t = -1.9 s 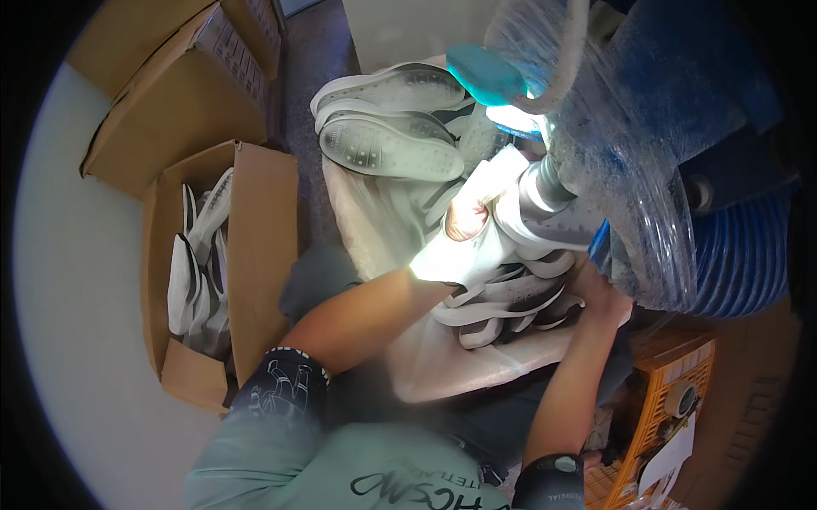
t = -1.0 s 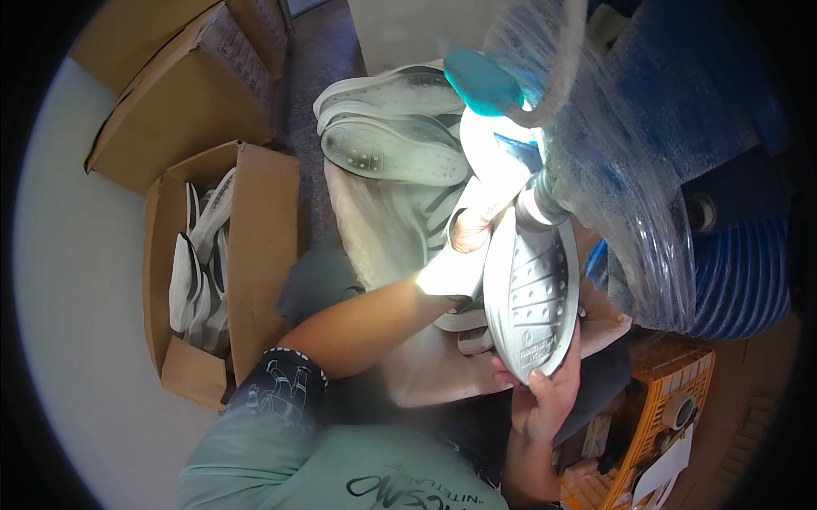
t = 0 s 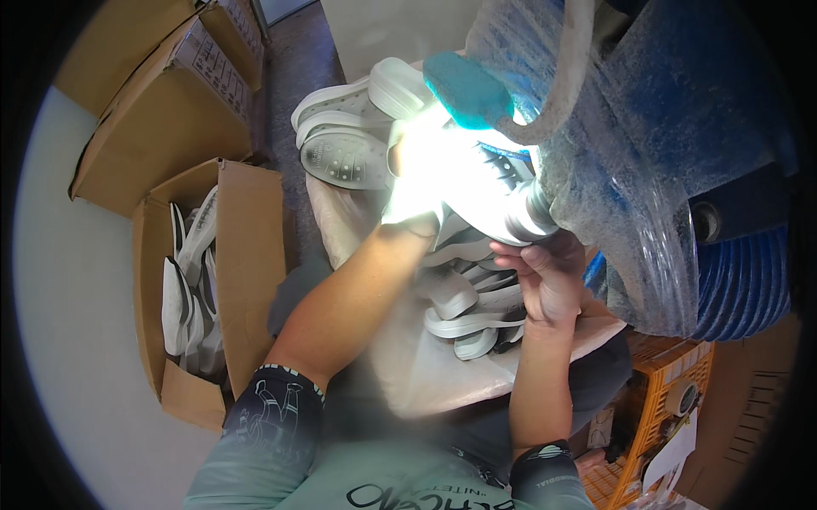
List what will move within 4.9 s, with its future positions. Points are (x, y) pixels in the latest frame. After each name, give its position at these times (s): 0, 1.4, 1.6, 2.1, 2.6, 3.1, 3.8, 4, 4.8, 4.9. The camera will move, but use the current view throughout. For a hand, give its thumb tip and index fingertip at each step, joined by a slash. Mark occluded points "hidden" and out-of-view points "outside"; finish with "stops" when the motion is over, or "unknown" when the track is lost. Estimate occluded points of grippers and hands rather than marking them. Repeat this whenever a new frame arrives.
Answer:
white and black shoe sole: (466, 166) (168, 256) (165, 305) stops
white and black shoe sole: (449, 291) (438, 293) (443, 286) (502, 279) (533, 258) (524, 270) (544, 282) (553, 283) (550, 297) (548, 301)
left hand: (431, 117)/(443, 107) (255, 155)/(297, 113) (386, 159)/(418, 150) (466, 194)/(478, 185) (436, 149)/(488, 155) (451, 160)/(512, 176) (492, 178)/(515, 162) unknown
right hand: (524, 244)/(520, 214) (452, 322)/(450, 291) (476, 312)/(471, 290) (557, 350)/(570, 323) (612, 327)/(614, 301) (572, 287)/(581, 241) (583, 295)/(591, 249) (591, 306)/(599, 268) (591, 318)/(593, 283) (586, 316)/(585, 281)

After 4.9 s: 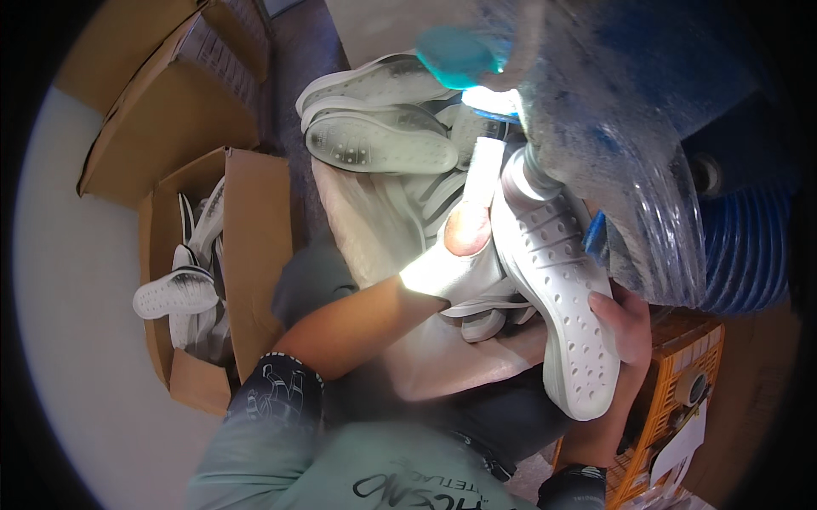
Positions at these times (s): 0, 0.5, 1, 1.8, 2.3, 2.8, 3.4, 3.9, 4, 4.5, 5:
white and black shoe sole: (558, 283) (523, 278) (515, 226) (546, 222) (526, 255) (523, 191) (471, 140) (458, 168) (465, 211) (522, 242) (186, 225)
left hand: (500, 181)/(540, 185) (473, 178)/(508, 168) (484, 181)/(496, 161) (485, 165)/(519, 147) (484, 176)/(535, 178) (491, 146)/(509, 131) (417, 94)/(434, 87) (411, 135)/(431, 129) (419, 148)/(437, 141) (477, 158)/(504, 154) (243, 133)/(267, 108)
right hand: (596, 299)/(596, 263) (552, 255)/(560, 234) (565, 179)/(567, 163) (637, 275)/(641, 257) (540, 387)/(566, 331) (574, 292)/(577, 249) (538, 222)/(532, 190) (516, 275)/(527, 222) (521, 328)/(535, 271) (592, 374)/(589, 314) (474, 207)/(473, 198)

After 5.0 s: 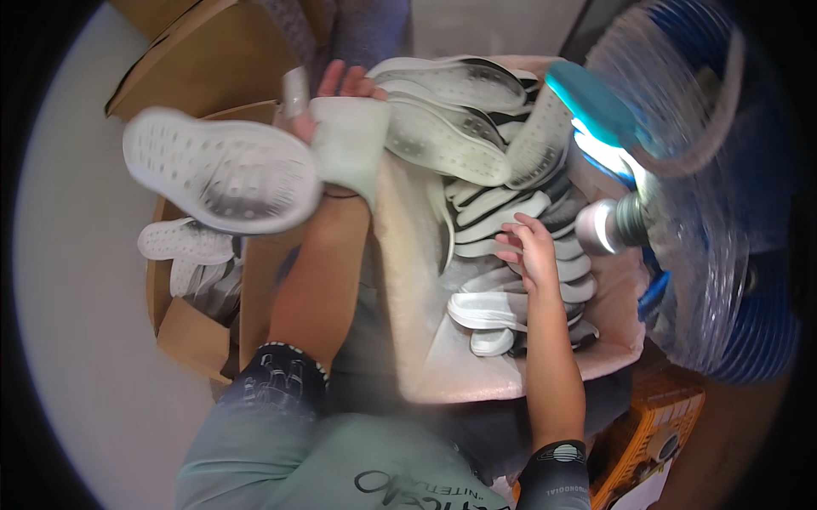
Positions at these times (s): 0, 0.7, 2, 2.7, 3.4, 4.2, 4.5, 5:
white and black shoe sole: (223, 172) (227, 219) stops
white and black shoe sole: (443, 140) (498, 239) (602, 295) (596, 302) (608, 312) (601, 324) (611, 315) (586, 243)
left hand: (309, 91)/(340, 73) (470, 129)/(480, 126) (564, 177)/(607, 189) (571, 186)/(606, 193) (573, 196)/(632, 217) (556, 212)/(582, 225) (546, 199)/(574, 198) (554, 207)/(564, 158)
right hand: (516, 226)/(514, 216) (552, 293)/(553, 272) (635, 299)/(651, 265) (615, 332)/(628, 299) (623, 347)/(641, 310) (591, 313)/(605, 289) (590, 271)/(603, 249) (634, 192)/(633, 178)

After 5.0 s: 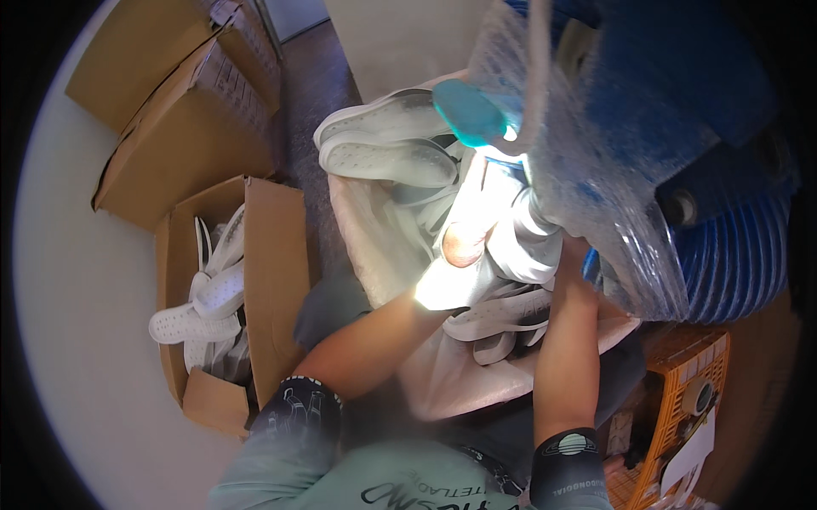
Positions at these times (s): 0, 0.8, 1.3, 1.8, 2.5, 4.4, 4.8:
white and black shoe sole: (523, 236) (562, 286) (532, 278) (530, 224) (472, 178) (222, 243) (222, 243)
white and black shoe sole: (495, 315) (495, 315) (495, 315) (495, 315) (495, 315) (471, 302) (515, 349)
left hand: (497, 211)/(500, 162) (507, 203)/(540, 193) (523, 222)/(549, 206) (516, 180)/(518, 161) (452, 144)/(458, 130) (472, 213)/(479, 205) (495, 245)/(512, 238)
right hand: (580, 169)/(579, 156) (591, 384)/(613, 351) (544, 393)/(563, 340) (575, 307)/(569, 270) (533, 249)/(535, 215) (498, 329)/(486, 307) (545, 409)/(558, 361)

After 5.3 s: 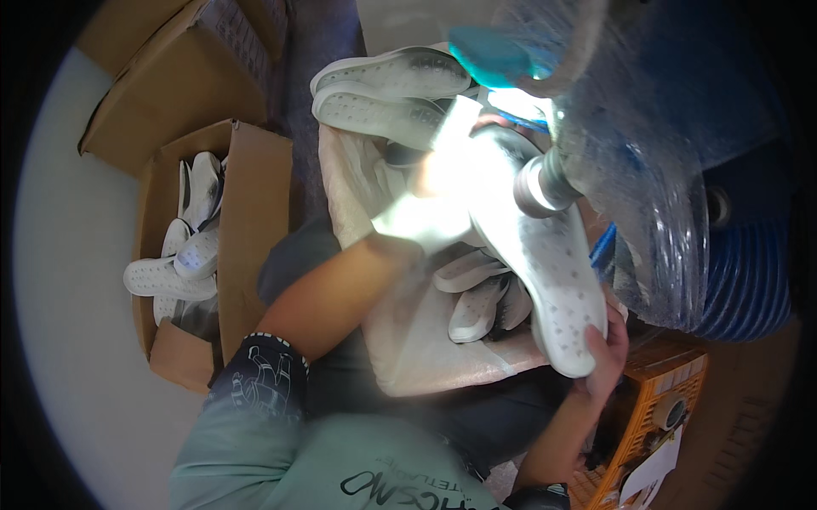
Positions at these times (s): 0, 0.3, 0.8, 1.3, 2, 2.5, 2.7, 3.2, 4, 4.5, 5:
white and black shoe sole: (543, 249) (525, 223) (556, 260) (556, 266) (577, 284) (555, 287) (542, 287) (508, 283) (525, 207) (558, 253) (524, 269)
left hand: (488, 165)/(493, 120) (453, 116)/(487, 96) (487, 153)/(535, 154) (509, 156)/(553, 164) (507, 171)/(573, 172) (510, 171)/(560, 184) (487, 182)/(529, 192) (471, 181)/(507, 179) (496, 167)/(533, 129) (501, 163)/(530, 148) (524, 195)/(547, 176)
right hand: (588, 328)/(595, 306) (596, 310)/(600, 286) (611, 262)/(614, 225) (604, 262)/(613, 228) unknown

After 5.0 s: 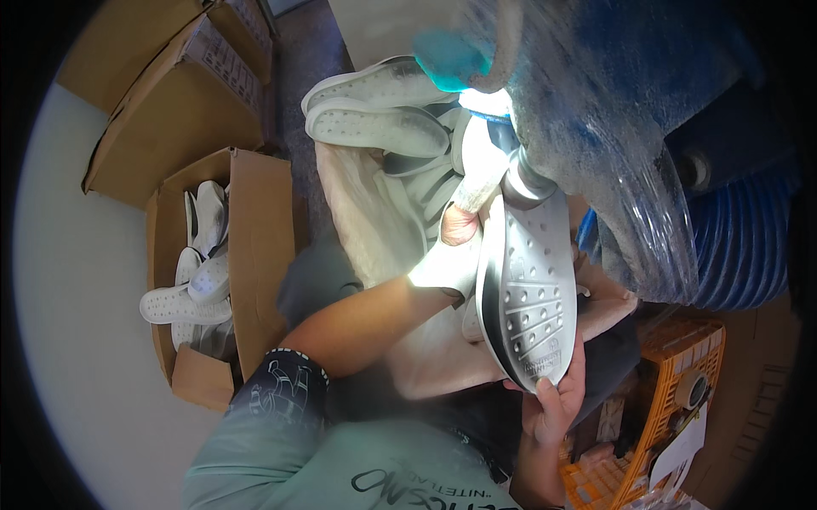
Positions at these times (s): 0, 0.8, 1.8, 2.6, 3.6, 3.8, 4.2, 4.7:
white and black shoe sole: (526, 261) (488, 150) (506, 256) (280, 172) (200, 200) stops
white and black shoe sole: (377, 129) (377, 129) (377, 129) (377, 129) (354, 154) (363, 162) (365, 168) (350, 191)
left hand: (514, 188)/(535, 166) (438, 95)/(458, 88) (439, 161)/(467, 154) (261, 142)/(292, 110) (373, 184)/(372, 172) (389, 197)/(386, 186) (407, 217)/(406, 207) (384, 226)/(385, 215)
right hand: (548, 376)/(566, 322) (553, 237)/(557, 198) (556, 386)/(570, 331) (490, 235)/(472, 224) (447, 282)/(436, 269) (446, 290)/(437, 278) (474, 299)/(466, 289) (487, 305)/(476, 292)

